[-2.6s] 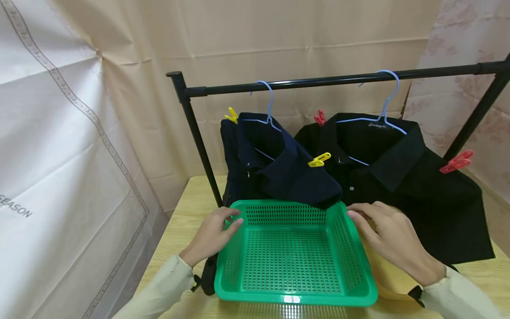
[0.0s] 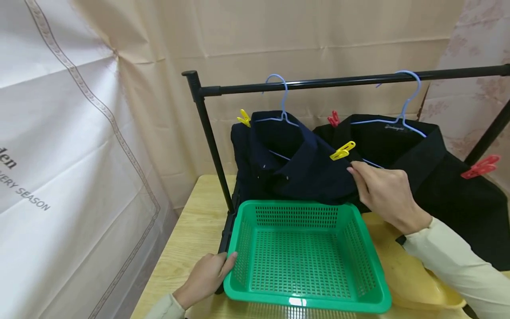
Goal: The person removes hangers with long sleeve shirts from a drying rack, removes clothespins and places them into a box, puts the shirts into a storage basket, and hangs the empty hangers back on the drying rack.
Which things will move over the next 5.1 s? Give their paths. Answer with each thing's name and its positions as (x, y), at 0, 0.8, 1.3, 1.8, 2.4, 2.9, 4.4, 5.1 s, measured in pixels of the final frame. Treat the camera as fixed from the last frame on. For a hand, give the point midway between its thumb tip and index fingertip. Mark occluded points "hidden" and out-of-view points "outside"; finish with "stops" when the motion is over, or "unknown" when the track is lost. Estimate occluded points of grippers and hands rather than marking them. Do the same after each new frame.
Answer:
navy blue shirt: (295, 168) (312, 164) (319, 166) (327, 167) (321, 193) (312, 213) (299, 236) (300, 236)
light blue hanger: (284, 116) (307, 103) (322, 102) (338, 102) (329, 138) (316, 163) (298, 211) (297, 216)
yellow clothespin: (343, 152) (391, 144) (419, 149) (450, 154) (431, 179) (408, 199) (363, 234) (361, 237)
yellow clothespin: (244, 118) (246, 107) (244, 110) (241, 113) (239, 152) (235, 176) (242, 226) (246, 231)
left hand: (234, 262) (233, 262) (233, 263) (232, 263) (232, 264) (232, 263) (238, 259) (212, 260)
right hand: (351, 171) (402, 164) unknown

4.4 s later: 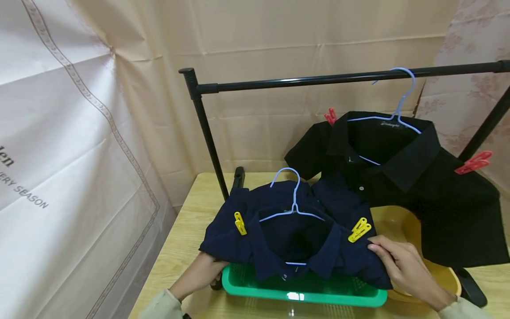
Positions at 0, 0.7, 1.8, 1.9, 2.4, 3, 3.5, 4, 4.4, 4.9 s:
left hand: (236, 255) (211, 256) (236, 243) (236, 243) (234, 244) stops
right hand: (369, 247) (366, 248) (366, 246) (365, 246) (364, 238) (359, 236) (361, 238) (366, 238) (369, 235) (370, 231)

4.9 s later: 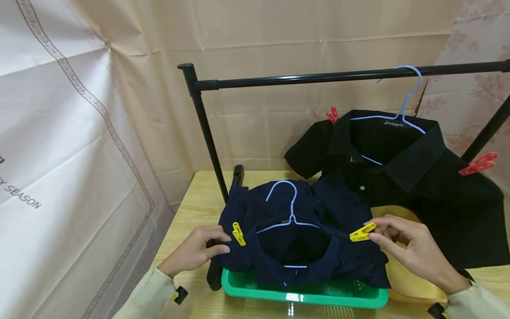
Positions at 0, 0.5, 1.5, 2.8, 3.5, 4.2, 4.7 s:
yellow clothespin: (363, 233) (365, 235) (382, 223) (404, 228) (412, 235) (407, 251) (406, 258)
right hand: (372, 232) (376, 234) (391, 223) (412, 225) (419, 232) (409, 247) (406, 254)

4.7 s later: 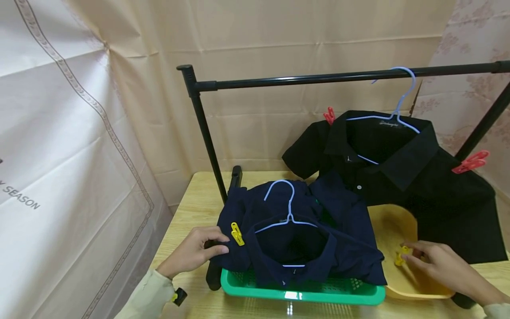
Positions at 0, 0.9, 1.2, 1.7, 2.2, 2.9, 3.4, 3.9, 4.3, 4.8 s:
navy blue shirt: (298, 232) (298, 232) (299, 232) (299, 232) (298, 231) (298, 232) (298, 232) (298, 233) (297, 233) (278, 239)
light blue hanger: (289, 217) (290, 217) (289, 216) (290, 216) (290, 217) (290, 217) (289, 217) (290, 218) (290, 217) (290, 207)
right hand: (402, 252) (399, 248) (392, 243) (386, 233) (377, 234) (358, 233) (339, 236) (325, 230) (314, 228) (283, 230)

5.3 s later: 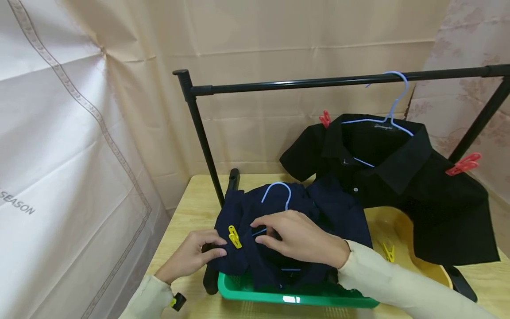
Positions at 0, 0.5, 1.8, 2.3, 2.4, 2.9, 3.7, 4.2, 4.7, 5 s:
navy blue shirt: (275, 257) (307, 219) (304, 229) (303, 232) (303, 232) (304, 232) (310, 222) (318, 219) (278, 254) (282, 250)
light blue hanger: (287, 206) (287, 212) (287, 221) (287, 222) (287, 222) (287, 221) (286, 209) (287, 198) (288, 197) (286, 221)
yellow clothespin: (234, 237) (234, 237) (234, 248) (235, 246) (235, 245) (235, 242) (240, 237) (251, 227) (260, 227) (267, 225)
right hand: (255, 234) (239, 244) (231, 252) (235, 248) (235, 247) (235, 243) (239, 237) (250, 228) (260, 226) (267, 225)

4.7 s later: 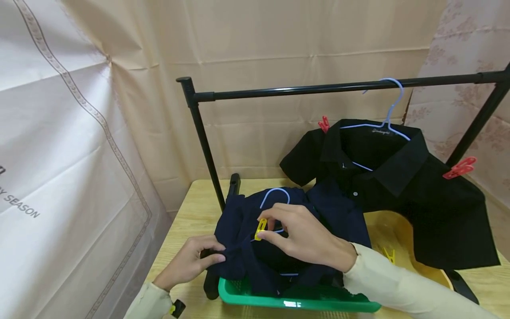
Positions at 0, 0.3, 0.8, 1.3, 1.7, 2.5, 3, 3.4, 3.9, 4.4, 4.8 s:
navy blue shirt: (279, 257) (283, 253) (292, 247) (294, 242) stops
light blue hanger: (288, 200) (286, 224) (268, 234) (281, 229) (285, 225) stops
yellow clothespin: (261, 229) (268, 228) (279, 224) (290, 220) (301, 217) (319, 214) (336, 214) (346, 214) (365, 218) (380, 229) (388, 236)
right hand: (260, 229) (267, 228) (280, 223) (293, 219) (305, 215) (326, 212) (344, 212) (354, 211) (373, 214) (387, 224) (393, 232)

